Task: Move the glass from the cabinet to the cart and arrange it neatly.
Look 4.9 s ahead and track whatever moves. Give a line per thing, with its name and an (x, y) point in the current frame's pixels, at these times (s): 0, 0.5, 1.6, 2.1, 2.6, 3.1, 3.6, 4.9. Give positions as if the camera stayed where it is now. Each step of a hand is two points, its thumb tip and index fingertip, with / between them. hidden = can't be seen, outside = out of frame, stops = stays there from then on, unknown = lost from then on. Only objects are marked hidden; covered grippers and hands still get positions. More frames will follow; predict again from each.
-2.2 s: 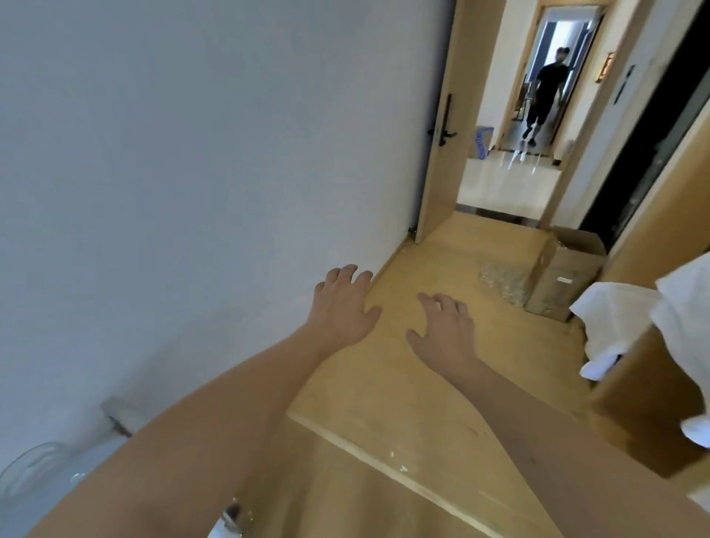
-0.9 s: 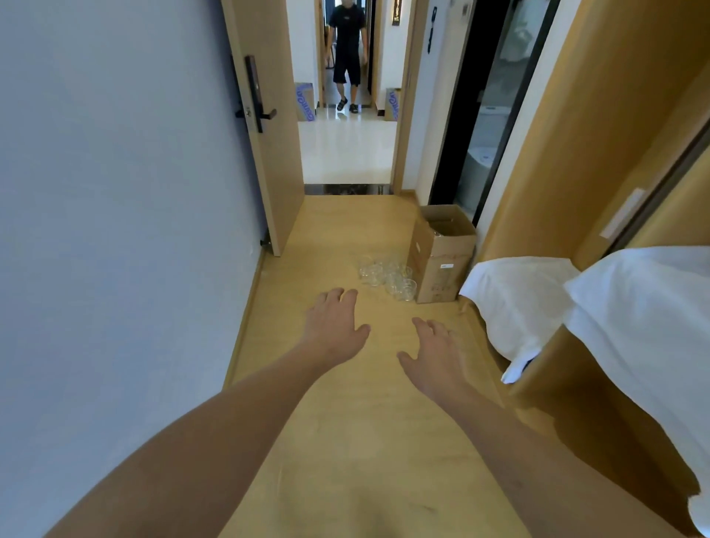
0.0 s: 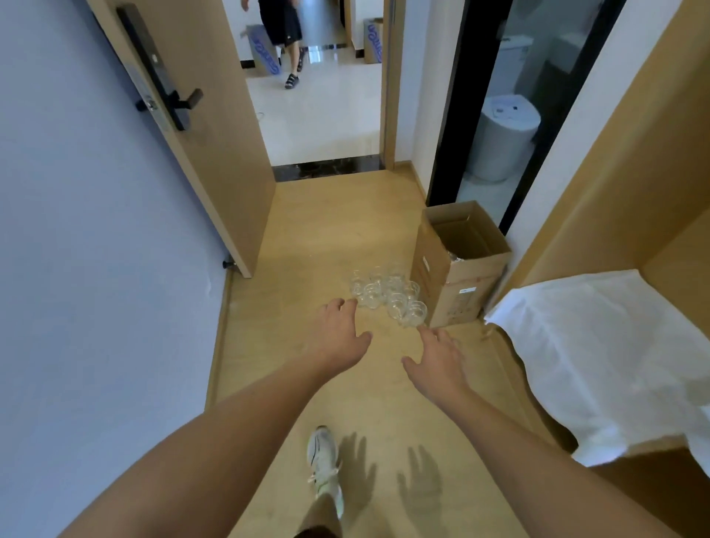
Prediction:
clear dimpled glass mug: (372, 296) (372, 296) (372, 296) (372, 296) (373, 294) (373, 296) (365, 294) (413, 81)
clear dimpled glass mug: (397, 306) (397, 306) (397, 306) (397, 306) (397, 306) (396, 306) (388, 303) (441, 110)
left hand: (370, 331)/(351, 301) (356, 259)/(348, 245) (374, 298)/(368, 288) (370, 304)/(363, 293) (372, 303)/(366, 302) (372, 307)/(368, 307) (363, 301)/(360, 303) (410, 75)/(404, 79)
right hand: (403, 355)/(420, 326) (385, 286)/(403, 274) (391, 310)/(401, 305) (393, 315)/(402, 310) (389, 316)/(398, 316) (385, 313)/(388, 319) (380, 315)/(387, 316) (423, 110)/(436, 117)

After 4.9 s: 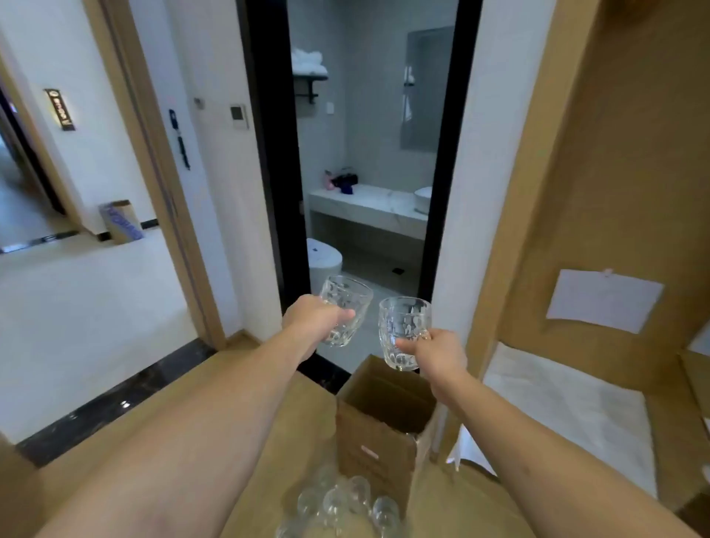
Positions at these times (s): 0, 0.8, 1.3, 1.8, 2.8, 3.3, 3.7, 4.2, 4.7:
clear dimpled glass mug: (344, 308) outside hidden hidden hidden hidden hidden hidden hidden
clear dimpled glass mug: (404, 332) outside hidden hidden hidden hidden hidden hidden hidden
left hand: (354, 311)/(333, 311) outside unknown
right hand: (394, 343)/(407, 343) outside unknown

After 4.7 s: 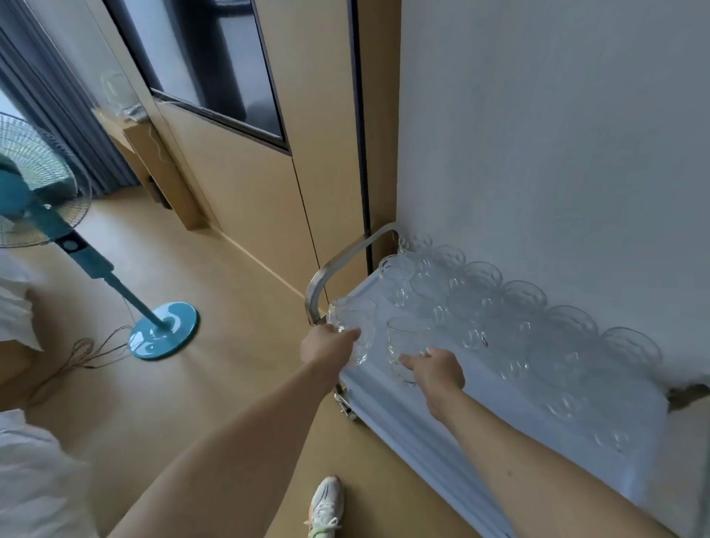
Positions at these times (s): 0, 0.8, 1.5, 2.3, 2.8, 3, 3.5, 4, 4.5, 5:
clear dimpled glass mug: (352, 333) (353, 293) (367, 299) (370, 297) (370, 297) (368, 295) (360, 292) hidden hidden hidden
clear dimpled glass mug: (409, 348) (394, 317) (406, 314) (408, 310) (408, 310) (405, 308) (397, 302) hidden hidden hidden
left hand: (356, 328)/(347, 343) (356, 312)/(340, 324) (372, 322)/(372, 337) (382, 323)/(377, 335) (383, 322)/(372, 334) (378, 327)/(365, 334) (399, 323)/(402, 317) (566, 439)/(599, 416) unknown
right hand: (401, 354)/(425, 360) (392, 352)/(406, 361) (401, 342)/(413, 353) (401, 335)/(410, 349) (400, 335)/(409, 349) (399, 333)/(410, 347) (408, 347)/(441, 348) (551, 489)/(616, 512) unknown

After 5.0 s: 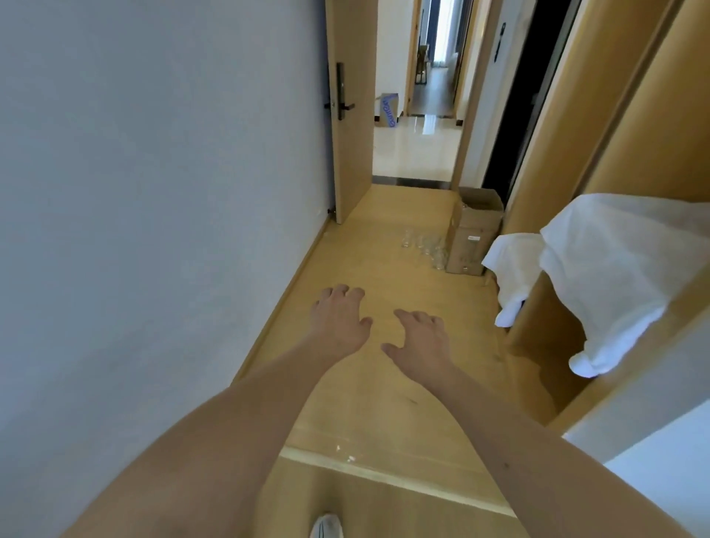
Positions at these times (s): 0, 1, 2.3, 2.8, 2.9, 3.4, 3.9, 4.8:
left hand: (370, 315)/(360, 289) (407, 198)/(402, 189) (408, 168)/(405, 167) (411, 172)/(407, 173) (411, 175)/(406, 175) (404, 202)/(400, 202) (402, 232)/(398, 232) (405, 240)/(405, 241)
right hand: (381, 343)/(397, 310) (416, 212)/(428, 205) (414, 175)/(423, 177) (418, 178)/(423, 182) (418, 182)/(423, 185) (410, 210)/(413, 213) (410, 237)/(419, 239) (412, 245)/(417, 246)

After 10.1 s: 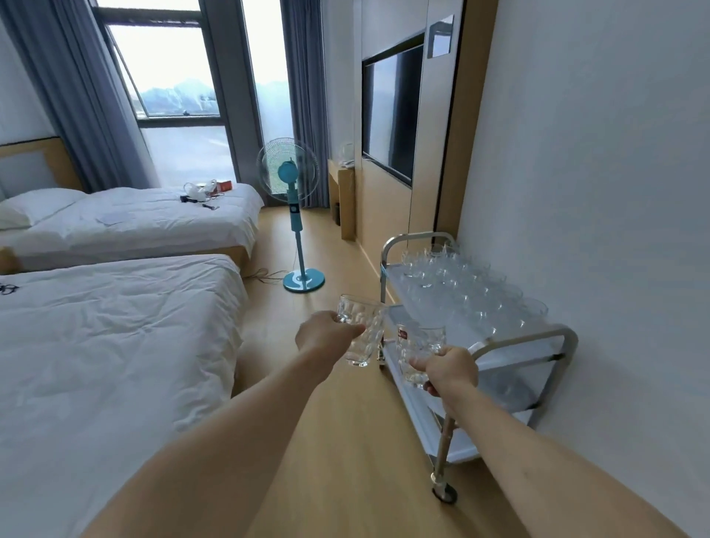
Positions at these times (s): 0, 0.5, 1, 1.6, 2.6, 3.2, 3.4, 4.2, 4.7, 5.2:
clear dimpled glass mug: (359, 329) (353, 276) (395, 258) (418, 262) (425, 269) (429, 279) (427, 279) (435, 277) (438, 276) (436, 268)
clear glass mug with red sticker: (420, 354) (394, 300) (428, 279) (439, 287) (438, 291) (440, 294) (440, 294) (447, 292) (447, 290) (444, 280)
left hand: (362, 325)/(349, 335) (352, 277)/(345, 282) (394, 259)/(386, 261) (416, 265)/(407, 266) (418, 277)/(408, 278) (422, 285)/(416, 293) (419, 288)/(406, 288) (433, 288)/(440, 274) (438, 285)/(440, 271) (437, 269)/(446, 259)
right hand: (407, 360)/(425, 369) (388, 308)/(396, 312) (421, 283)/(429, 287) (434, 295)/(442, 295) (427, 303)/(429, 303) (426, 299)/(427, 306) (426, 299)/(427, 305) (430, 291)/(462, 296) (431, 289)/(462, 294) (433, 281)/(464, 282)

